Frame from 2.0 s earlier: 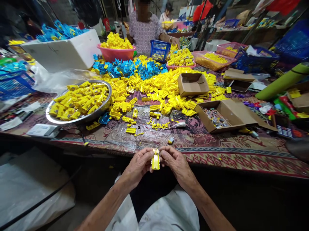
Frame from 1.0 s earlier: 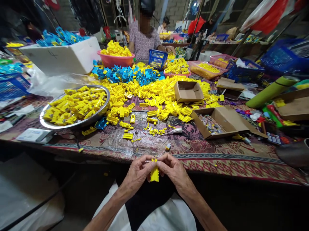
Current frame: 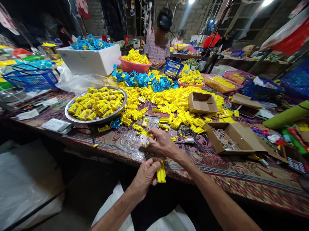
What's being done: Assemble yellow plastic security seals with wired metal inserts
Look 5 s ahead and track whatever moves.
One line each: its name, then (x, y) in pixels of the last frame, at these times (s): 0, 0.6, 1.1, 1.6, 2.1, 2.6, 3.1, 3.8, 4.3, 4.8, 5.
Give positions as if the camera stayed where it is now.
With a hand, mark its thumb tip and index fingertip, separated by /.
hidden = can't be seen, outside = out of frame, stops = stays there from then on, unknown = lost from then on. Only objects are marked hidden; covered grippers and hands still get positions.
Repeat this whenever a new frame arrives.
yellow plastic seal housing: (161, 172) (167, 166) (167, 165) (168, 164) (172, 163) (172, 162) (172, 163) (169, 160) (169, 161) (171, 164) (172, 164)
flat yellow plastic cover: (146, 134) (188, 162) (189, 164) (191, 163) (175, 168) (174, 165) (173, 165) (170, 163) (170, 163) (172, 166) (172, 165)
left hand: (162, 161)/(164, 166) (168, 155)/(168, 159) (168, 155)/(167, 158) (169, 154)/(168, 157) (170, 154)/(167, 154) (170, 157)/(168, 155) (170, 158)/(168, 157) (169, 159)/(166, 155) (168, 159)/(167, 156) (172, 163)/(170, 158) (173, 163)/(170, 159)
right hand: (150, 139)/(148, 139) (188, 164)/(186, 161) (194, 165)/(188, 162) (198, 165)/(192, 160) (177, 171)/(178, 169) (176, 169)/(177, 168) (174, 168)/(176, 168) (171, 167)/(173, 165) (171, 166)/(172, 165) (173, 166)/(174, 170) (174, 165)/(174, 170)

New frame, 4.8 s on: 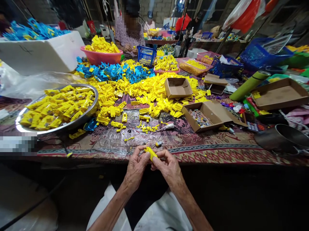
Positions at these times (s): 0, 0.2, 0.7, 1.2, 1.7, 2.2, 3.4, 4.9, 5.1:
yellow plastic seal housing: (151, 153) (152, 153) (152, 158) (152, 153) (151, 155) (153, 154) (155, 156) (147, 157) (145, 159)
left hand: (150, 153)/(150, 148) (152, 152)/(150, 149) (154, 155)/(155, 150) (153, 158)/(156, 151) (151, 159)/(155, 152) (152, 160)/(157, 155) (149, 154)/(149, 149) (149, 154)/(147, 145) (146, 154)/(144, 147)
right hand: (152, 155)/(155, 159) (153, 155)/(155, 158) (152, 158)/(152, 154) (154, 155)/(153, 149) (154, 156)/(155, 149) (155, 155)/(156, 149) (155, 159)/(155, 157) (155, 158)/(156, 159) (165, 148)/(164, 148)

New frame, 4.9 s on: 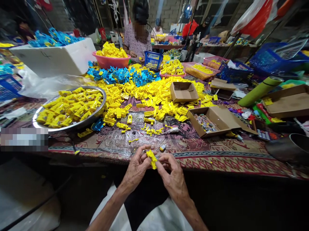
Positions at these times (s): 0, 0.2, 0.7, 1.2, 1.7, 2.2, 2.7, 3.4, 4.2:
yellow plastic seal housing: (152, 159) (149, 161) (148, 162) (147, 158) (146, 155) (147, 156) (145, 157) (150, 167) (150, 167)
small metal motor insert: (163, 148) (163, 148) (163, 148) (163, 148) (163, 148) hidden hidden hidden (157, 151)
left hand: (154, 156)/(152, 148) (150, 156)/(148, 150) (149, 157)/(149, 151) (144, 153)/(147, 146) (143, 152)/(146, 145) (144, 152)/(148, 145) (143, 154)/(146, 146) (148, 172)/(158, 161) (150, 162)/(155, 154)
right hand: (159, 161)/(160, 162) (170, 152)/(169, 152) (160, 148)/(156, 143) (153, 127)/(151, 128) (144, 127)/(141, 128) (154, 144)/(150, 143) (160, 145)/(156, 145) (156, 153)/(145, 152) (159, 152)/(155, 147)

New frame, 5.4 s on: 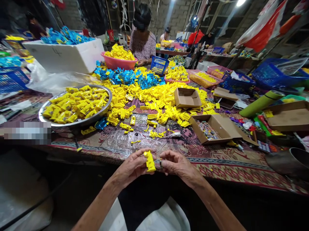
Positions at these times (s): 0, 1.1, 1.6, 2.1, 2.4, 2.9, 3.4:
yellow plastic seal housing: (150, 162) (152, 161) (153, 160) (153, 159) (155, 158) (154, 160) (153, 159)
left hand: (149, 159)/(153, 151) (154, 159)/(155, 149) (154, 159)/(155, 150) (155, 158)/(156, 149) (154, 163)/(154, 155) (154, 164)/(155, 161) (155, 163)/(157, 156)
right hand: (162, 163)/(161, 159) (155, 163)/(155, 159) (157, 163)/(155, 156) (155, 162)/(155, 157) (158, 160)/(157, 152) (157, 163)/(156, 154) (155, 162)/(156, 154)

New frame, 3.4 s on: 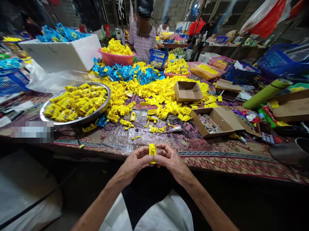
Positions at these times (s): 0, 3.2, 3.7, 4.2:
yellow plastic seal housing: (153, 153) (19, 94) hidden hidden
left hand: (155, 157)/(157, 150) (27, 97)/(34, 98) (75, 116)/(75, 116) (79, 115)/(79, 119)

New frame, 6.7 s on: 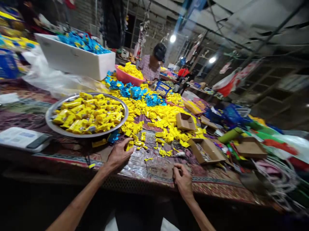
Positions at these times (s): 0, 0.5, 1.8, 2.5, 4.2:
yellow plastic seal housing: (129, 146) (139, 162) (162, 162) (166, 162) (167, 164)
left hand: (134, 148)/(135, 141) (142, 163)/(143, 155) (165, 163)/(160, 154) (167, 162)/(163, 157) (169, 162)/(163, 158)

